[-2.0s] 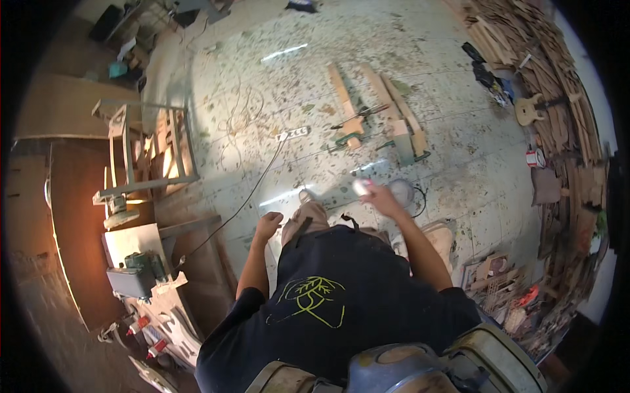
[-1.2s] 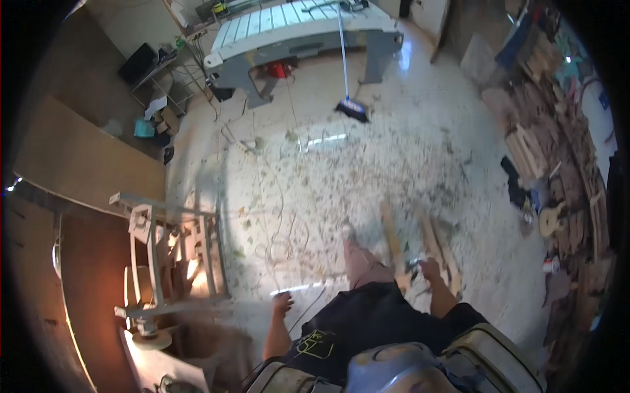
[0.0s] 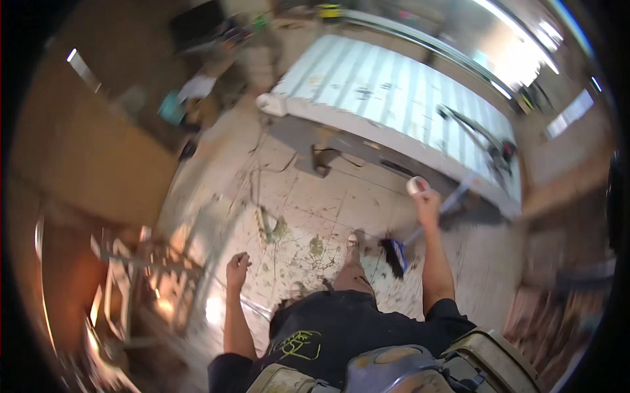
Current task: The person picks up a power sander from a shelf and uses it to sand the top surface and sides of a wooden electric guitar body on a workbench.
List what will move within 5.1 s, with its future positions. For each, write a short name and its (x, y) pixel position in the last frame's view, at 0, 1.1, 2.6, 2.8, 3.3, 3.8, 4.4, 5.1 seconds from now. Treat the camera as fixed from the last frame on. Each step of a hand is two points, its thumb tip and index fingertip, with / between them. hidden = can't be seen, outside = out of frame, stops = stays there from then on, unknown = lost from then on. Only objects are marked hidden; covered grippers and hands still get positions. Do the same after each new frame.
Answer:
left hand: (246, 255)/(246, 253) (297, 364)/(301, 366) outside outside outside outside unknown
right hand: (417, 196)/(421, 195) (332, 224)/(332, 220) (199, 388)/(200, 383) outside/(204, 390) outside outside unknown

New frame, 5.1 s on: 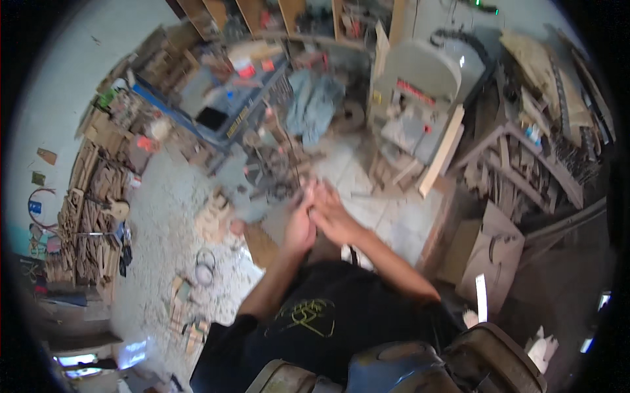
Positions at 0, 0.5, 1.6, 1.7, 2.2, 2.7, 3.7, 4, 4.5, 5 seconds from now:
red and gray power sander with yellow pad: outside outside outside outside outside outside (225, 197) (257, 265) (325, 376) outside
left hand: (307, 190)/(312, 178) (282, 140)/(287, 145) (256, 180)/(265, 188) (255, 176)/(264, 183) (252, 173)/(261, 179) (280, 240)/(292, 247) (234, 218)/(231, 238) (253, 271)/(257, 279) (319, 346)/(315, 357) (325, 381)/(328, 387)
right hand: (311, 215)/(307, 188) (299, 151)/(290, 135) outside outside outside outside (224, 195)/(211, 204) (248, 239)/(234, 254) (294, 337)/(295, 340) (270, 347)/(270, 344)

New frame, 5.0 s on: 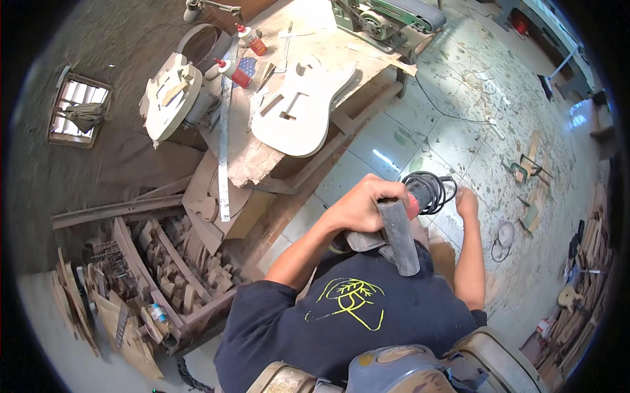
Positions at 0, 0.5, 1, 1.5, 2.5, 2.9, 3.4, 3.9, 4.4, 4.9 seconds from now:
red and gray power sander with yellow pad: (406, 206) (427, 152) (401, 101) (376, 90) (431, 108) (443, 66) outside outside outside outside
left hand: (401, 221)/(399, 214) (429, 151)/(432, 142) (397, 119)/(396, 111) (374, 106)/(375, 97) (434, 94)/(433, 86) (420, 48)/(404, 51) outside outside outside outside
right hand: (457, 189)/(457, 189) (435, 166)/(428, 162) (499, 134)/(501, 145) (533, 185)/(534, 192) (445, 111)/(442, 99) (497, 137)/(495, 134) (504, 169)/(503, 178) (496, 186)/(496, 196) (495, 179)/(493, 190) (513, 244)/(513, 245)

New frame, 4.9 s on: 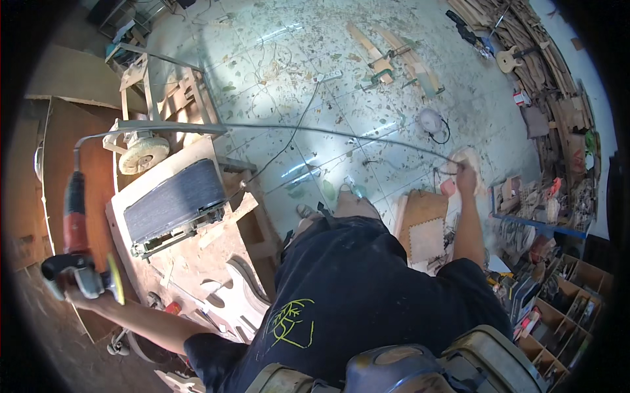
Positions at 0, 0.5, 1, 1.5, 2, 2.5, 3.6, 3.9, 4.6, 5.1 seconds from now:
red and gray power sander with yellow pad: (77, 236) (190, 153) (339, 112) (285, 94) (286, 133) (316, 137) (340, 185) (335, 170) (380, 118) (340, 207)
left hand: (61, 274)/(62, 263) (89, 190)/(113, 152) (359, 110)/(350, 103) (302, 96)/(292, 106) (305, 128)/(300, 139) (325, 134)/(327, 139) (344, 179)/(349, 187) (346, 164)/(346, 166) (380, 94)/(377, 103) (377, 166)/(361, 177)
right hand: (459, 166)/(459, 163) (410, 98)/(408, 98) (357, 104)/(362, 102) (393, 55)/(390, 55) outside (349, 48)/(352, 49) (339, 82)/(343, 80) (339, 79)/(339, 76) (374, 105)/(360, 114) (328, 206)/(335, 218)

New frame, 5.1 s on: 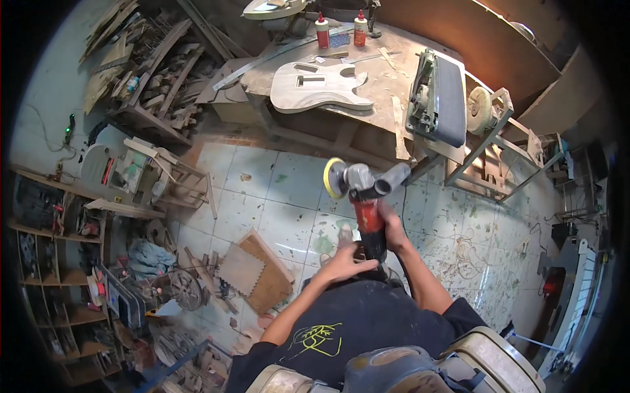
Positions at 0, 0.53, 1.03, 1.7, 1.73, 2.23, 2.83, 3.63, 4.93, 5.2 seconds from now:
red and gray power sander with yellow pad: (367, 211) (362, 140) (354, 124) (306, 139) (309, 138) (338, 125) (331, 125) stops
left hand: (375, 262)/(369, 246) (371, 188)/(365, 182) (321, 160)/(321, 160) (304, 96)/(306, 80) stops
right hand: (382, 200)/(363, 201) (382, 122)/(354, 131) (339, 125)/(354, 123) (295, 138)/(312, 142) (298, 137)/(315, 141) (330, 130)/(344, 130) (328, 130)/(339, 127) (323, 130)/(332, 124) (313, 124)/(327, 130) (316, 123)/(331, 130)

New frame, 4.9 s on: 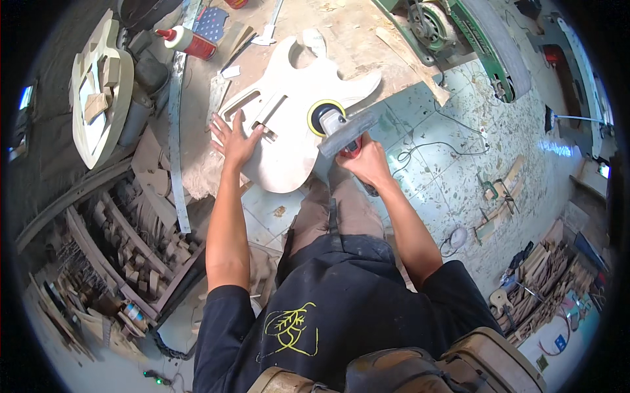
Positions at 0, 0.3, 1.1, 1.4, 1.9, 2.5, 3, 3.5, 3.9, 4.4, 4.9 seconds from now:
red and gray power sander with yellow pad: (345, 139) (349, 136) (389, 120) (359, 132) (367, 113) (352, 136) (345, 154) (352, 170) (345, 191) (341, 158) (336, 156)
right hand: (341, 158)/(354, 143) (342, 153)/(356, 139) (383, 134)/(398, 121) (366, 148)/(372, 128) (374, 130)/(377, 110) (365, 148)/(359, 127) (361, 161)/(351, 140) (364, 184)/(358, 162) (350, 209)/(353, 186) (342, 180)/(351, 161) (340, 173)/(350, 154)

